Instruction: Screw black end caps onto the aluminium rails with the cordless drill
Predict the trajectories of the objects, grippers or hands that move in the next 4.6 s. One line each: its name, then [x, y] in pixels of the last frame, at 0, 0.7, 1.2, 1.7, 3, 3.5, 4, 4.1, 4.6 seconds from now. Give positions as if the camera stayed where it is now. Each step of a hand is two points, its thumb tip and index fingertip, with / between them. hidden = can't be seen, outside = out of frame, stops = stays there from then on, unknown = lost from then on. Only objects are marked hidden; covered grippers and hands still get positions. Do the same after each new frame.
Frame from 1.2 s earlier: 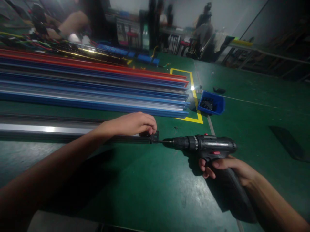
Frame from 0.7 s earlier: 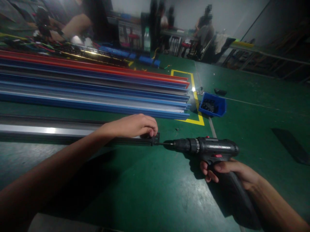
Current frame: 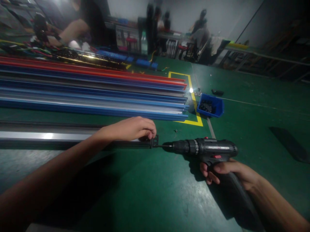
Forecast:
left hand: [152, 133]/[152, 139] [151, 133]/[153, 140] [151, 133]/[153, 140] [152, 133]/[153, 139] [157, 129]/[165, 129] unknown

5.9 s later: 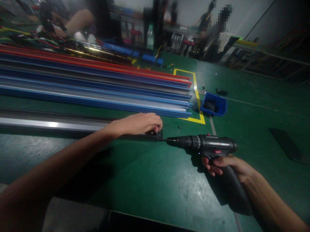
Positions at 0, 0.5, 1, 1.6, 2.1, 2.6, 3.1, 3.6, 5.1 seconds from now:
right hand: [216, 164]/[206, 163] [217, 164]/[202, 158] [217, 164]/[206, 163] stops

